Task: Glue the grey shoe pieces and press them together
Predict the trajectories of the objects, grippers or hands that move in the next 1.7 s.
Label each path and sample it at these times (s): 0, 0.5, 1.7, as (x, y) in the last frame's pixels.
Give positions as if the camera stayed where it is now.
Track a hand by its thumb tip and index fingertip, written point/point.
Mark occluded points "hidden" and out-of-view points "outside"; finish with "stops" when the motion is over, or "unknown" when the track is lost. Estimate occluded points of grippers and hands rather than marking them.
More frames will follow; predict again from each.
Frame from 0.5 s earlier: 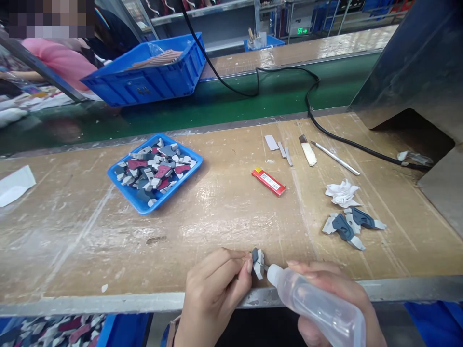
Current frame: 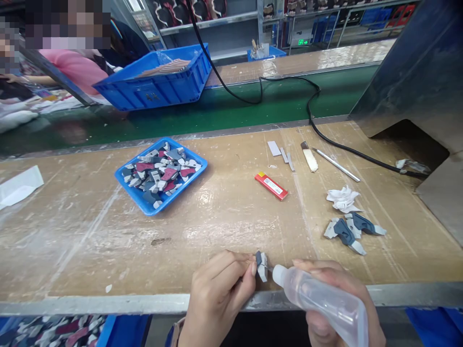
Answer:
translucent plastic glue bottle: (323, 301) (354, 275) (297, 259)
grey and white shoe piece: (261, 265) (261, 267) outside
left hand: (252, 267)/(264, 272) (250, 271)/(259, 276) outside
right hand: (307, 313)/(314, 281) (338, 282)/(345, 258) outside

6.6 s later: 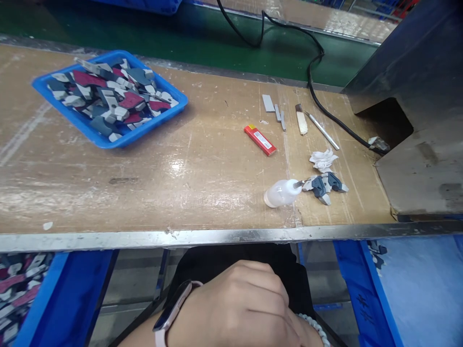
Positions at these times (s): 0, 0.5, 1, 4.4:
grey and white shoe piece: hidden (281, 340) (280, 317) hidden
grey and white shoe piece: (318, 188) (318, 188) (318, 188) (237, 214)

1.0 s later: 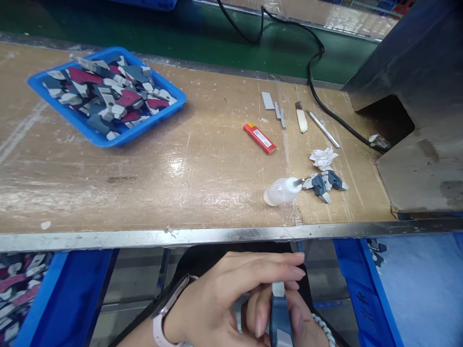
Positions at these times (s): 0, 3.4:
grey and white shoe piece: (318, 186) (236, 213)
left hand: outside/(307, 281) (232, 214)/(244, 208)
right hand: (281, 331)/(233, 336) (291, 224)/(307, 202)

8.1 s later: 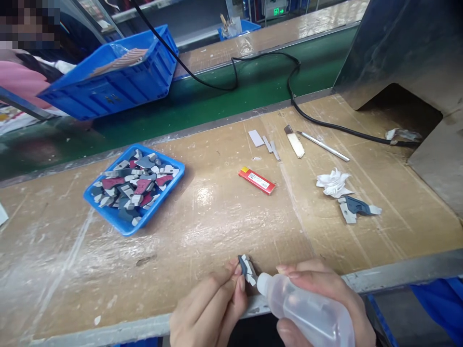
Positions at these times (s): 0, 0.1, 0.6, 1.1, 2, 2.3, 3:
translucent plastic glue bottle: (307, 310) (306, 312) (301, 333) (299, 327) (343, 257) (305, 248) (287, 265)
grey and white shoe piece: (247, 269) (245, 269) (245, 269) (245, 268) (243, 296) (244, 324) outside
left hand: (239, 283)/(244, 287) (234, 281)/(241, 287) (234, 278)/(244, 286) (234, 279)/(242, 288) (231, 310)/(242, 288) (227, 339)/(243, 315) outside
right hand: (275, 322)/(292, 281) (277, 326)/(292, 285) (270, 324)/(278, 295) (273, 319)/(280, 284) (349, 260)/(330, 222) (307, 245)/(320, 217) outside

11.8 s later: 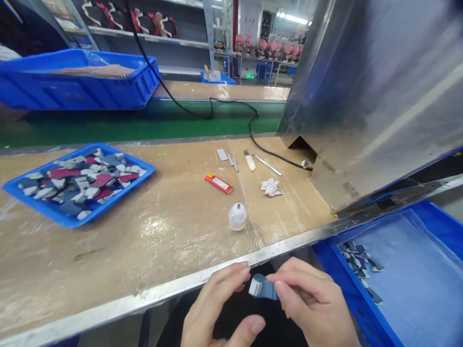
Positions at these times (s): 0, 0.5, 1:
grey and white shoe piece: (265, 288) (241, 295) (213, 302)

